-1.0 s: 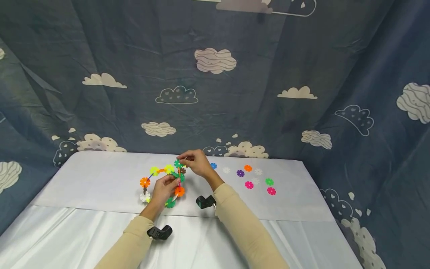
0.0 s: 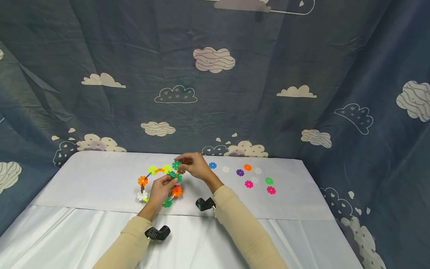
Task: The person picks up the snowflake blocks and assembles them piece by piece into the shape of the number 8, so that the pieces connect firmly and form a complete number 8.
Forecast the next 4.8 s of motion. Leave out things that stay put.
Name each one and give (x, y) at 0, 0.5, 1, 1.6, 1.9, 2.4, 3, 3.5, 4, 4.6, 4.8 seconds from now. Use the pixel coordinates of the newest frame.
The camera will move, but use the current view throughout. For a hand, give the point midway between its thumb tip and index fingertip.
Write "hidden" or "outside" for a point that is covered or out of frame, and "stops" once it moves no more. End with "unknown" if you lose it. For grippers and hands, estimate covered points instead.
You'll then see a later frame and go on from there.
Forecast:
dark blue-violet snowflake block: hidden (171, 173) (171, 173) (171, 173) (171, 173) (171, 173) hidden hidden (183, 159) (181, 159) (180, 161)
left hand: (184, 177) (181, 180) (172, 165) (179, 167) stops
right hand: (184, 163) (183, 164) (183, 164) (182, 165) (185, 161) (184, 174) (180, 177) (184, 178) (190, 159) stops

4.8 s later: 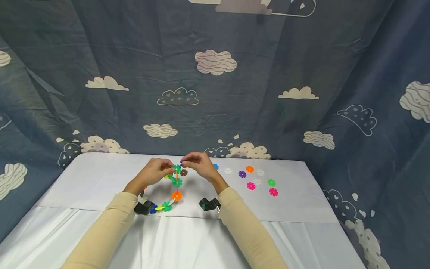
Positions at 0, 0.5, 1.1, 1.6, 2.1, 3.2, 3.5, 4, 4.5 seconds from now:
multicolored snowflake block ring assembly: (160, 191) (160, 192) (162, 192) (163, 192) (165, 192) (176, 191) (179, 190) (183, 194) (183, 194)
green snowflake block: (177, 169) (177, 169) (178, 169) (178, 170) (180, 170) (185, 163) (183, 163) (181, 166) (179, 169)
left hand: (182, 170) (182, 170) (183, 170) (184, 170) (185, 169) (189, 163) (188, 163) (185, 164) (184, 163)
right hand: (189, 162) (188, 162) (190, 161) (190, 162) (191, 162) (194, 155) (190, 153) (185, 157) (182, 158)

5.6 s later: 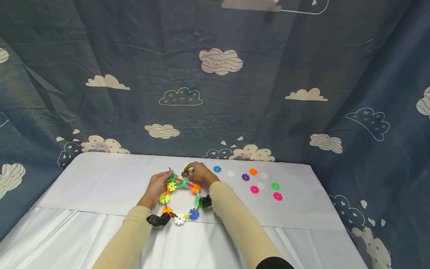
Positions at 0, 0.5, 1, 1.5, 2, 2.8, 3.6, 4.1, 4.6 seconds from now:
multicolored snowflake block ring assembly: (181, 200) (182, 200) (183, 200) (184, 201) (184, 201) (192, 197) (194, 204) stops
green snowflake block: (173, 178) (176, 175) (177, 174) (179, 174) (179, 174) (181, 174) (178, 186) stops
dark blue-violet snowflake block: (170, 170) (174, 166) (175, 165) (176, 164) (176, 164) (176, 167) (174, 181) stops
brown snowflake block: (185, 173) (187, 167) (178, 159) (176, 158) (174, 160) (173, 162) (170, 176) stops
left hand: (179, 171) (181, 166) (184, 164) (185, 164) (183, 165) (185, 166) (177, 176) stops
right hand: (192, 174) (194, 165) (186, 154) (184, 154) (182, 156) (182, 159) (184, 170) (238, 179) (261, 188)

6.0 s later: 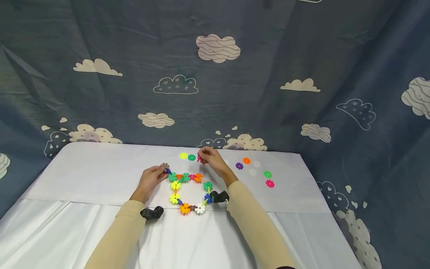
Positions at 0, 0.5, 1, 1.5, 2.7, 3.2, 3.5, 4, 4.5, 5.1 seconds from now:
pink snowflake block: (200, 158) (166, 159) (167, 159) (166, 161) stops
pink snowflake block: (270, 184) (270, 184) (270, 184) (270, 184) (270, 184) (270, 184) (270, 184) (269, 183) (269, 181) (194, 158)
right hand: (205, 154) (172, 154) (173, 155) (171, 157) (172, 161) (191, 154) (235, 162) (278, 180) (274, 180) (201, 156)

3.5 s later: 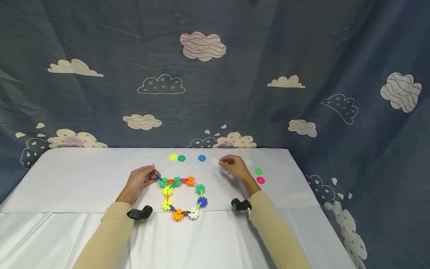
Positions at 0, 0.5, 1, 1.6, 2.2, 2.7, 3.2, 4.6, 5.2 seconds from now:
pink snowflake block: (261, 180) (260, 180) (259, 178) (183, 159) (157, 160) (155, 162) (155, 163) stops
light green snowflake block: (259, 171) (259, 171) (259, 171) (259, 171) (259, 171) (259, 171) (259, 171) (258, 170) (214, 161)
right hand: (225, 161) (268, 176) (264, 176) (190, 156) (165, 157) (162, 158) (162, 159) (263, 170) (220, 161)

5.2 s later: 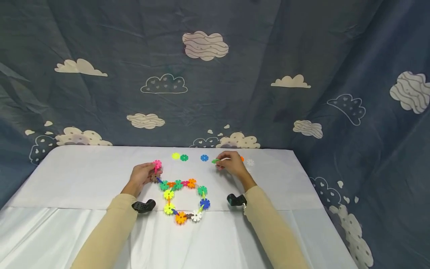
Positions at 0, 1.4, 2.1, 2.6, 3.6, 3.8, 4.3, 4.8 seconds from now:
light green snowflake block: (216, 161) (163, 162) (162, 162) (160, 163) stops
purple snowflake block: (232, 164) (232, 164) (232, 164) (232, 163) (211, 159) (191, 158) (166, 160) (163, 161)
right hand: (223, 161) (171, 161) (199, 156) (238, 161) (218, 158) (199, 157) (176, 158) (172, 158)

